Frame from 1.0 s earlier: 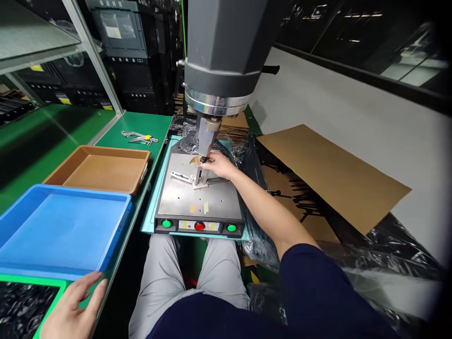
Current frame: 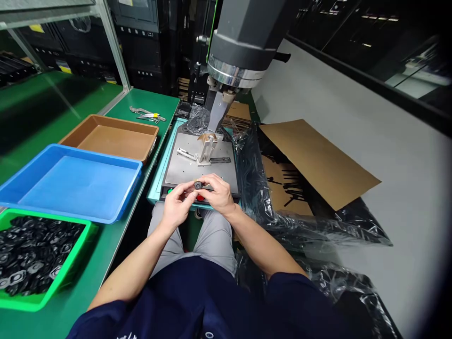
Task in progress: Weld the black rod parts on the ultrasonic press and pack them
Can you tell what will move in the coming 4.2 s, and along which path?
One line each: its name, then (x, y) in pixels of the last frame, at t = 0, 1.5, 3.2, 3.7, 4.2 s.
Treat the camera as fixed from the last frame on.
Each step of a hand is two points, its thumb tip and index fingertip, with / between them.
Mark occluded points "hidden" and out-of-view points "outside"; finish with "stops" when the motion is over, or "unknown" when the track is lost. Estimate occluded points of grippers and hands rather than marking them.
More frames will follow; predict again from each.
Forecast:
black rod with round head: (198, 186) (98, 186) stops
small black plastic cap: hidden hidden (99, 231) (194, 238) (203, 209)
left hand: (197, 193)/(196, 183) (98, 194)/(95, 194) (101, 238)/(101, 232) (196, 240)/(193, 236) (203, 214)/(200, 206)
right hand: (197, 187)/(197, 184) (197, 197)/(198, 189) unknown

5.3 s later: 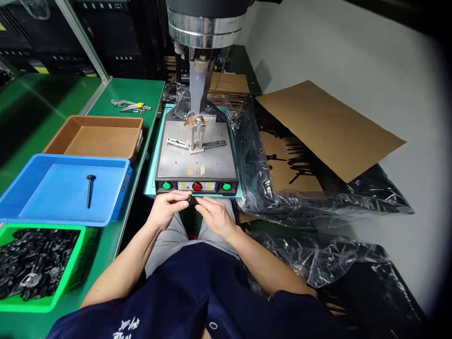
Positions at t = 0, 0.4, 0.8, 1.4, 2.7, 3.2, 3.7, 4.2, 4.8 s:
black rod with round head: (196, 202) (198, 201) (190, 192) (196, 133) stops
small black plastic cap: (191, 199) (194, 198) (187, 189) hidden hidden hidden hidden hidden hidden
clear plastic film: (184, 104) (184, 104) (184, 104) (184, 104) (203, 110) (196, 109) (189, 108) (196, 126) (198, 125)
left hand: (189, 205)/(187, 198) (195, 202)/(192, 197) (192, 194)/(185, 189) (198, 125)/(192, 120) (176, 114)/(175, 113) unknown
right hand: (198, 206)/(191, 204) (200, 203)/(193, 202) (191, 193)/(185, 194) (206, 190)/(202, 182) (228, 109)/(226, 107) unknown

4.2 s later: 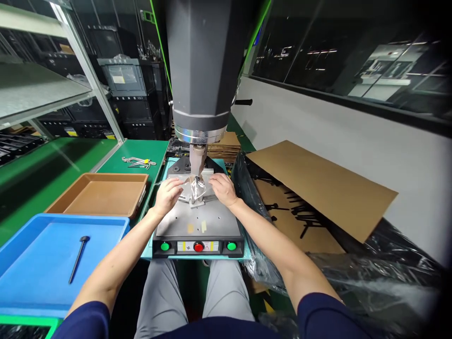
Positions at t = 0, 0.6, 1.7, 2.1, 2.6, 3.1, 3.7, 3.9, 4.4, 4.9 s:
left hand: (183, 190)/(184, 192) (188, 194)/(193, 188) (185, 201)/(189, 195) (162, 226)/(157, 213) (164, 244)/(155, 234) (165, 225)/(158, 217) (181, 192)/(175, 184) (181, 197)/(181, 187) (184, 190)/(183, 181) (182, 185)/(179, 176)
right hand: (213, 182)/(207, 184) (222, 187)/(216, 186) (227, 220)/(226, 205) (239, 246)/(241, 232) (234, 245)/(241, 236) (235, 248)/(240, 237) (237, 239)/(236, 232) (224, 228)/(221, 223) (202, 191)/(203, 180) (198, 193)/(198, 187)

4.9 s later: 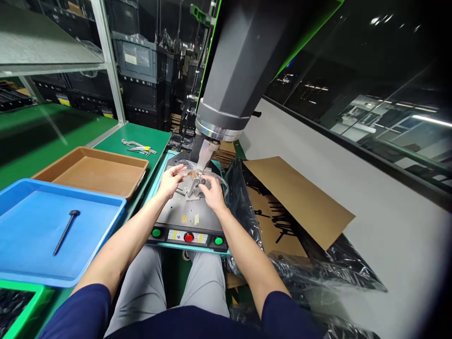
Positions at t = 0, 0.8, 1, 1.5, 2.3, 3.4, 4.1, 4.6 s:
black rod with round head: (203, 183) (161, 221) (95, 220) (69, 236) stops
small black plastic cap: hidden hidden hidden hidden (94, 284) (87, 262) (179, 250) (185, 247)
black rod with round head: hidden hidden hidden hidden hidden (246, 239) (185, 257) (189, 254)
left hand: (185, 175)/(184, 167) (160, 241)/(161, 236) (99, 240)/(99, 234) (26, 256)/(23, 252) (113, 287)/(116, 272) (88, 265)/(79, 263) (182, 261)/(181, 245) (183, 254)/(187, 239)
right hand: (200, 186)/(200, 180) (171, 220)/(178, 209) (172, 225)/(178, 213) (193, 242)/(195, 232) unknown

